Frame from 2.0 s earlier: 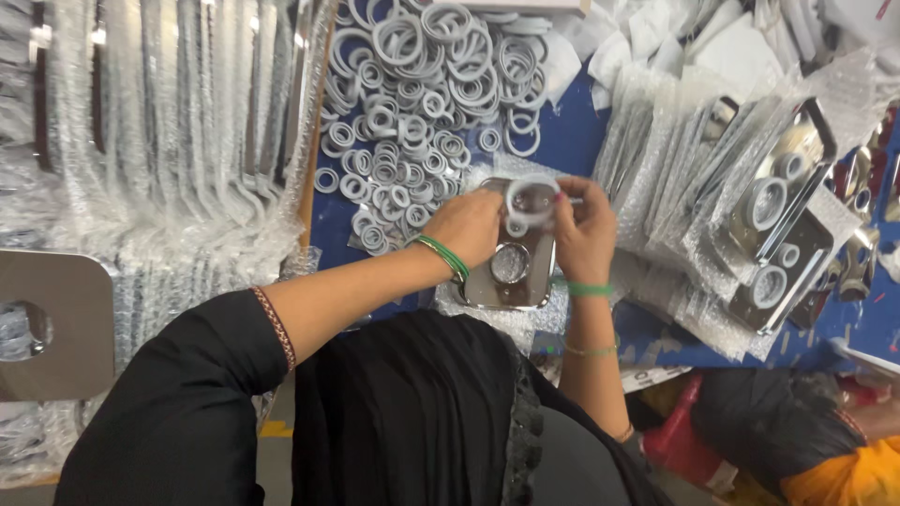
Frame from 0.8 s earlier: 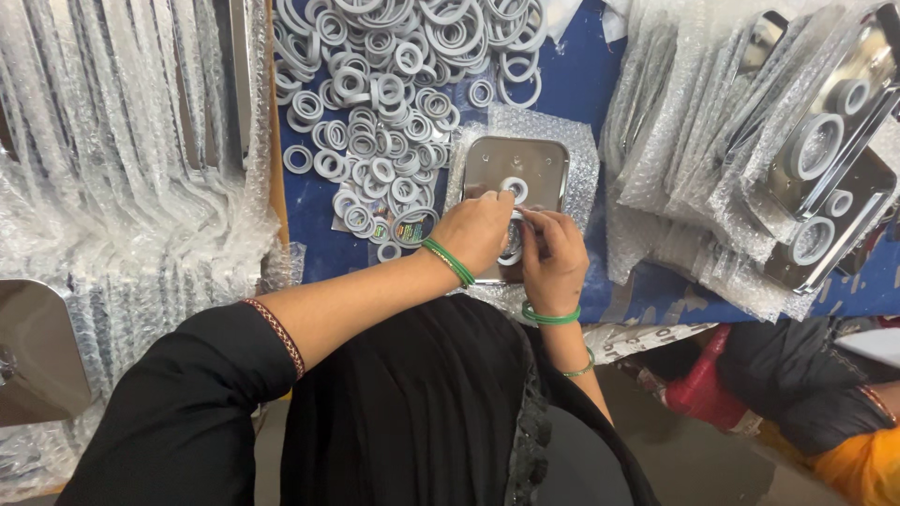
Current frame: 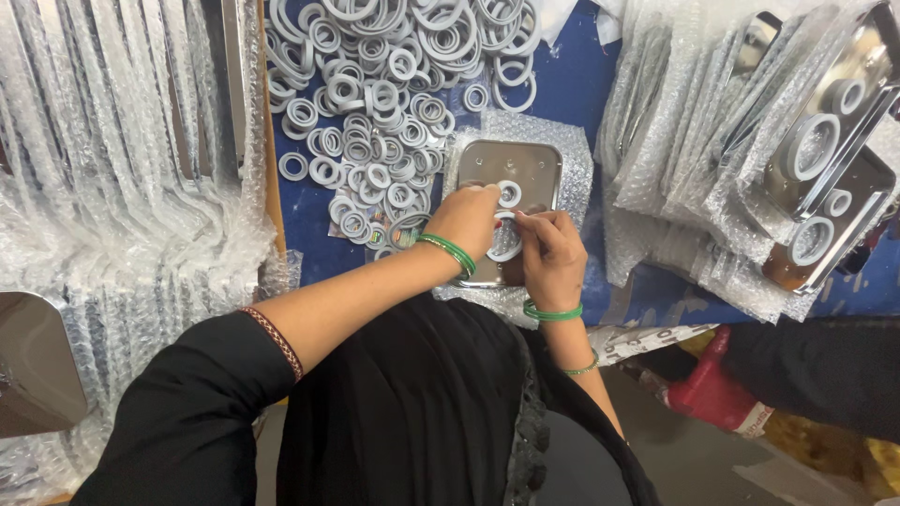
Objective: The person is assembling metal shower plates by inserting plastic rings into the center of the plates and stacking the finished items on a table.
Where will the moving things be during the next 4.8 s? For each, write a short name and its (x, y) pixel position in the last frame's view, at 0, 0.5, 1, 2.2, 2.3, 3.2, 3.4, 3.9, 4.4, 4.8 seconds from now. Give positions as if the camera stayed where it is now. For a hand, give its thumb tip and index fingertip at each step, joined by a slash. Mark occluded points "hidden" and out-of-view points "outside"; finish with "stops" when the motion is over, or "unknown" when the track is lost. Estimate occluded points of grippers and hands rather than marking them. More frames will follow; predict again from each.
left hand: (495, 217)/(491, 207) (484, 221)/(488, 214) (484, 218)/(487, 201) (489, 217)/(494, 201) (491, 209)/(494, 199) (486, 227)/(493, 197) (487, 234)/(493, 198) (480, 219)/(487, 194) (484, 233)/(483, 197) (496, 220)/(502, 201)
right hand: (522, 224)/(520, 214) (518, 234)/(516, 218) (517, 250)/(519, 217) (501, 256)/(525, 230) (502, 257)/(529, 231) (487, 238)/(518, 197) (485, 247)/(524, 203) (491, 232)/(516, 195) (487, 231)/(514, 194) (505, 222)/(520, 195)

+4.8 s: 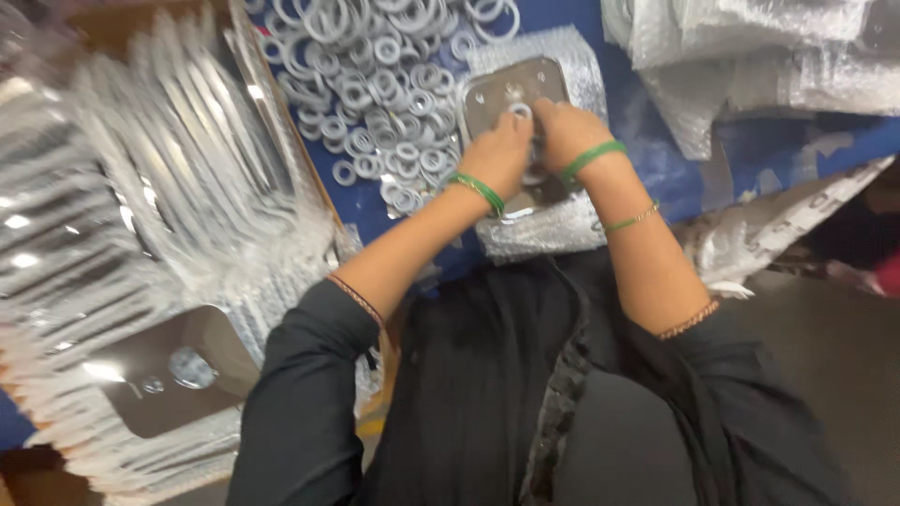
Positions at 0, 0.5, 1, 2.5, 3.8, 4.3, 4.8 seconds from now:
large grey plastic ring: (529, 159) (533, 152) (532, 151) (546, 165) (556, 189) (579, 172) (531, 173)
metal shower plate: (523, 136) (523, 136) (523, 136) (542, 138) (559, 168) (583, 134) (535, 147)
bubble wrap sleeve: (534, 143) (534, 143) (534, 143) (508, 105) (548, 114) (557, 111) (533, 113)
left hand: (521, 154)/(520, 133) (522, 158)/(526, 150) (526, 155)/(532, 145) (500, 110)/(496, 84) (486, 70)/(507, 76) (486, 87)/(507, 72) (471, 96)/(471, 65)
right hand: (537, 153)/(542, 121) (549, 142)/(552, 113) (544, 144)/(555, 124) (559, 111)/(565, 95) (579, 124)/(579, 98) (620, 76)/(609, 60) (574, 119)/(574, 77)

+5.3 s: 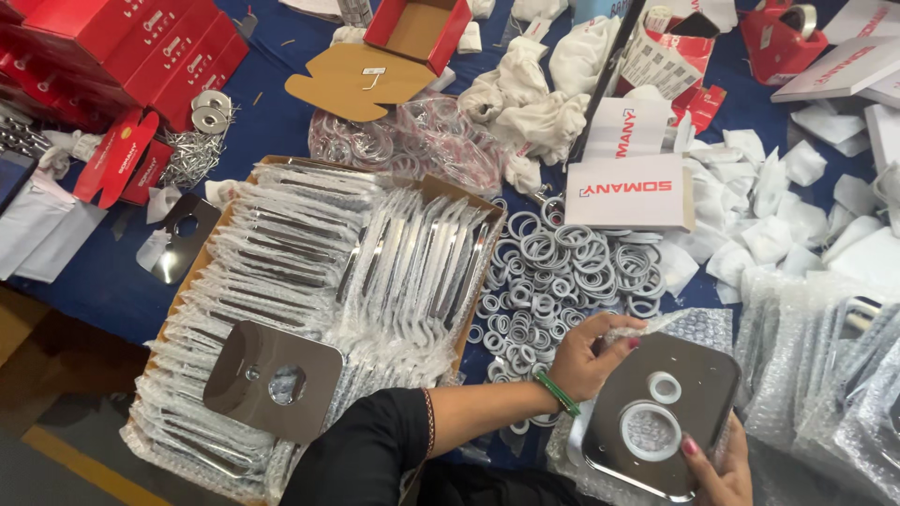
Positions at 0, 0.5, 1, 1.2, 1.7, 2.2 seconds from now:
large grey plastic ring: (650, 430) (660, 444) (699, 457) (709, 456) (786, 455) outside
metal shower plate: (661, 413) (676, 428) (705, 431) (717, 430) (787, 433) outside
bubble wrap sleeve: (665, 387) (693, 391) (710, 388) (721, 388) (799, 402) outside
left hand: (629, 345)/(639, 330) (636, 370)/(663, 356) (632, 372)/(657, 360) (644, 372)/(660, 360) (658, 375)/(673, 349) (657, 361)/(673, 339)
right hand: (690, 440)/(717, 397) (699, 435)/(755, 393) (746, 423)/(778, 386) (758, 421)/(791, 390) (809, 416)/(816, 366) outside

